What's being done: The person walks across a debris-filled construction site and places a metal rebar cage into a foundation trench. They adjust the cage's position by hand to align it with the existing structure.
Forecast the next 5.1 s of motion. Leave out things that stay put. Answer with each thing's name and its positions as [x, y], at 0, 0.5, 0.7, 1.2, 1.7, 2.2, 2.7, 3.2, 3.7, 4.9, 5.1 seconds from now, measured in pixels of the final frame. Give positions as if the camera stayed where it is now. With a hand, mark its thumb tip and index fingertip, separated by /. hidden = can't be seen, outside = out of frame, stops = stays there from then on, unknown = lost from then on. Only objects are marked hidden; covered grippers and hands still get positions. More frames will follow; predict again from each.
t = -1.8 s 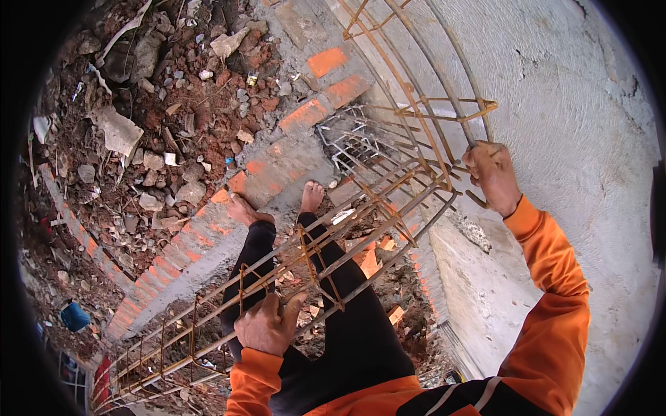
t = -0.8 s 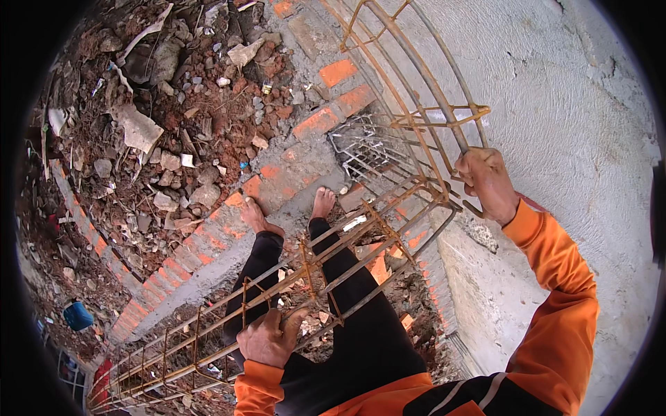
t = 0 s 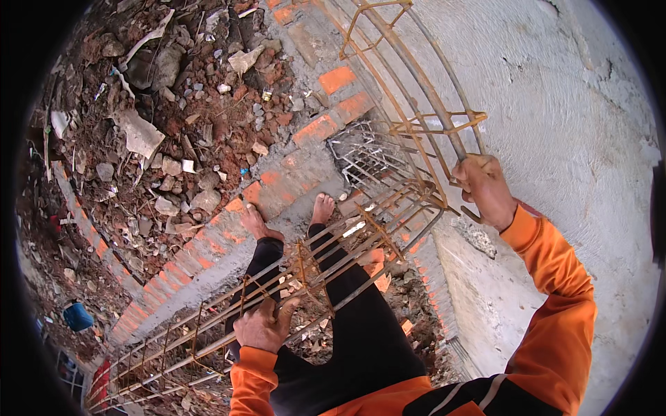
long rebar cage with hooked ends: [265, 304] [279, 304] [280, 314] [295, 337] [288, 347] [275, 342] [274, 336] [275, 337] [329, 294] [382, 268] [384, 270]
long rebar cage with straight ends: [395, 52] [395, 47] [380, 57] [367, 52] [348, 51] [333, 46] [314, 49] [304, 35] stops
left hand: [294, 303]/[271, 316] [308, 309]/[286, 321] [313, 322]/[291, 334] [332, 359]/[306, 371] [326, 372]/[299, 382] [311, 368]/[284, 378] [304, 367]/[289, 370] [308, 364]/[286, 372] [292, 343]/[268, 360] [326, 352]/[288, 314] [330, 347]/[290, 310]
right hand: [457, 165]/[460, 182] [463, 158]/[464, 177] [448, 161]/[448, 179] [427, 156]/[426, 170] [410, 159]/[419, 165] [393, 158]/[399, 160] [372, 160]/[375, 162] [403, 178]/[403, 175] [486, 230]/[485, 213] [474, 218]/[457, 218] [475, 213]/[461, 216]

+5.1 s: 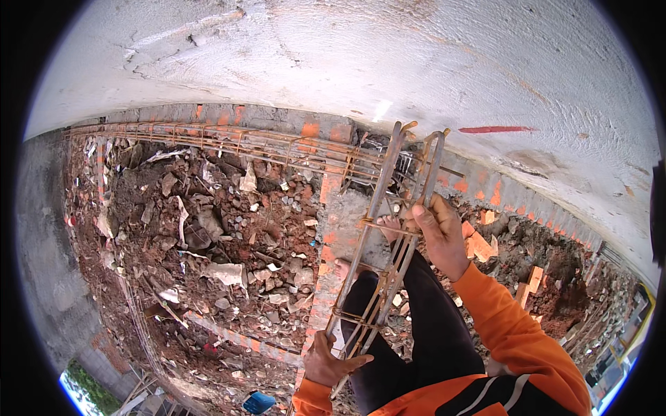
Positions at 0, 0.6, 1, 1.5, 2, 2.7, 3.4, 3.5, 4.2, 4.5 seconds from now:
long rebar cage with hooked ends: [359, 302] [351, 308] [352, 313] [341, 317] [337, 327] [322, 341] [315, 328] [317, 327] [325, 324] [328, 315]
left hand: [370, 359]/[329, 342] [378, 364]/[337, 343] [362, 367]/[326, 356] [350, 368]/[317, 357] [361, 371]/[330, 364] [352, 372]/[325, 365] [340, 354]/[314, 339] [341, 353]/[315, 339] [348, 349]/[322, 338] [348, 332]/[325, 322]
right hand: [419, 206]/[417, 211] [436, 210]/[430, 230] [409, 234]/[405, 254] [381, 260]/[379, 268] [400, 233]/[400, 231] [360, 264]/[384, 259] [345, 258]/[356, 255] [349, 266]/[360, 261] [371, 263]/[372, 255] [370, 249]/[373, 247]

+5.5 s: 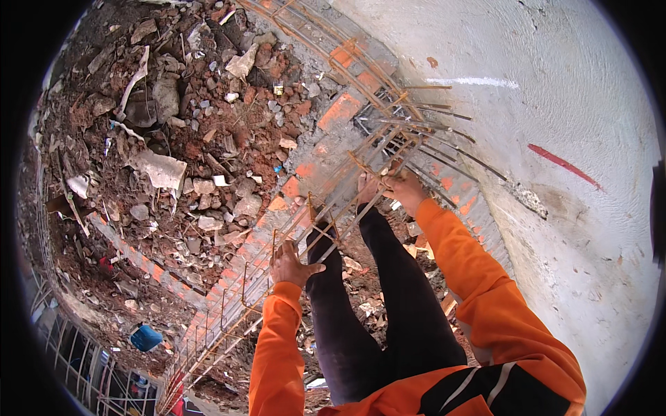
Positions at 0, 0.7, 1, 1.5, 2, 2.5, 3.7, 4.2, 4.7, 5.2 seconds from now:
long rebar cage with hooked ends: [286, 255] [304, 234] [307, 234] [315, 231] [320, 225] [313, 227] [291, 226] [283, 236] [291, 234] [291, 230]
left hand: [323, 267]/[291, 244] [311, 264]/[281, 243] [313, 267]/[281, 247] [321, 267]/[288, 252] [317, 266]/[284, 250] [306, 269]/[276, 255] [316, 238]/[291, 227] [316, 238]/[292, 223] [319, 238]/[296, 213] [328, 229]/[300, 206]
right hand: [386, 178]/[388, 177] [370, 175]/[373, 173] [370, 178]/[376, 175] [386, 185]/[390, 181] [376, 189]/[383, 187] [355, 203]/[370, 186] [361, 178]/[368, 168] [364, 174]/[370, 170] [420, 151]/[421, 142] [419, 136]/[425, 127]

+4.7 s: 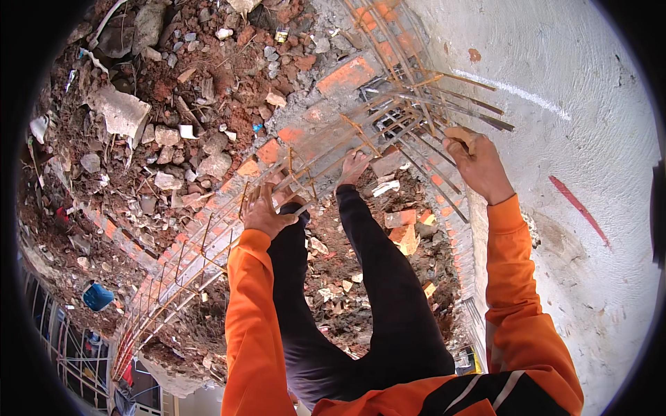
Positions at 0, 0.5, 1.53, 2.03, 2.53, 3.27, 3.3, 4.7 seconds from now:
long rebar cage with hooked ends: [260, 208] [261, 204] [262, 203] [261, 197] [264, 199] [266, 200] [266, 199] [291, 173]
left hand: [293, 218]/[270, 183] [306, 209]/[278, 176] [309, 206]/[282, 175] [309, 203]/[282, 174] [309, 206]/[281, 175] [309, 204]/[281, 173] [309, 205]/[280, 173] [401, 112]/[380, 110]
right hand: [443, 147]/[444, 136] [432, 127]/[440, 119] [437, 130]/[442, 114] [439, 127]/[441, 108] [443, 127]/[446, 120] [438, 125]/[444, 119] [436, 125]/[442, 118] [414, 108]/[424, 118]

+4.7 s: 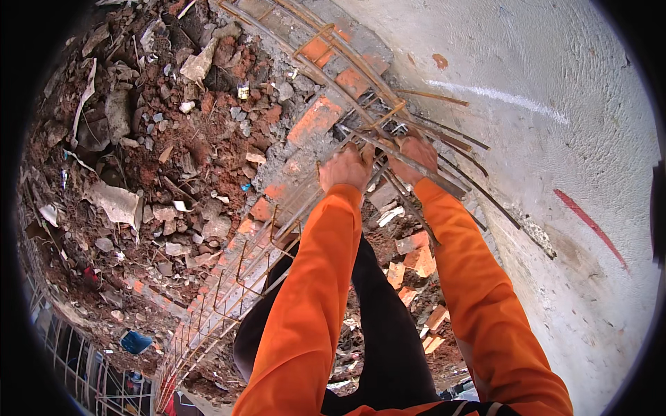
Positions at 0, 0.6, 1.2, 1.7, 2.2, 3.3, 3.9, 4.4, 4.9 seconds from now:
left hand: [372, 150]/[351, 152] [373, 145]/[360, 153] [367, 147]/[356, 156] [366, 151]/[355, 154] [368, 147]/[355, 154] [325, 234]/[286, 198] [330, 233]/[293, 197] [332, 233]/[298, 199] [334, 233]/[301, 198]
right hand: [383, 144]/[400, 149] [394, 158]/[401, 151] [398, 154]/[399, 142] [398, 153]/[400, 145] [392, 152]/[401, 140] [355, 197]/[367, 184] [362, 177]/[358, 174] [363, 174]/[362, 170] [365, 174]/[365, 170]

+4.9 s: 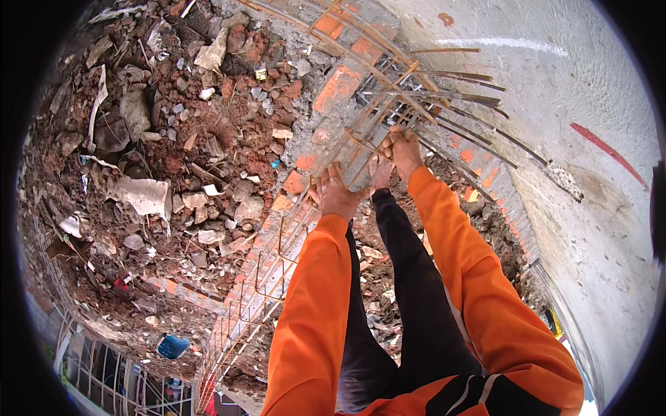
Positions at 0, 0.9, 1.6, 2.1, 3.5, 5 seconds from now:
long rebar cage with hooked ends: [300, 218] [299, 223] [304, 222] [302, 225] [242, 329] [242, 329]
left hand: [371, 193]/[333, 163] [368, 192]/[332, 164] [373, 190]/[338, 162] [374, 189]/[338, 166] [403, 336]/[394, 337] [330, 357]/[330, 352]
right hand: [392, 133]/[391, 129] [411, 138]/[419, 123] [423, 105]/[426, 102] [430, 97]/[429, 86] [416, 110]/[409, 104] [417, 261]/[413, 264]

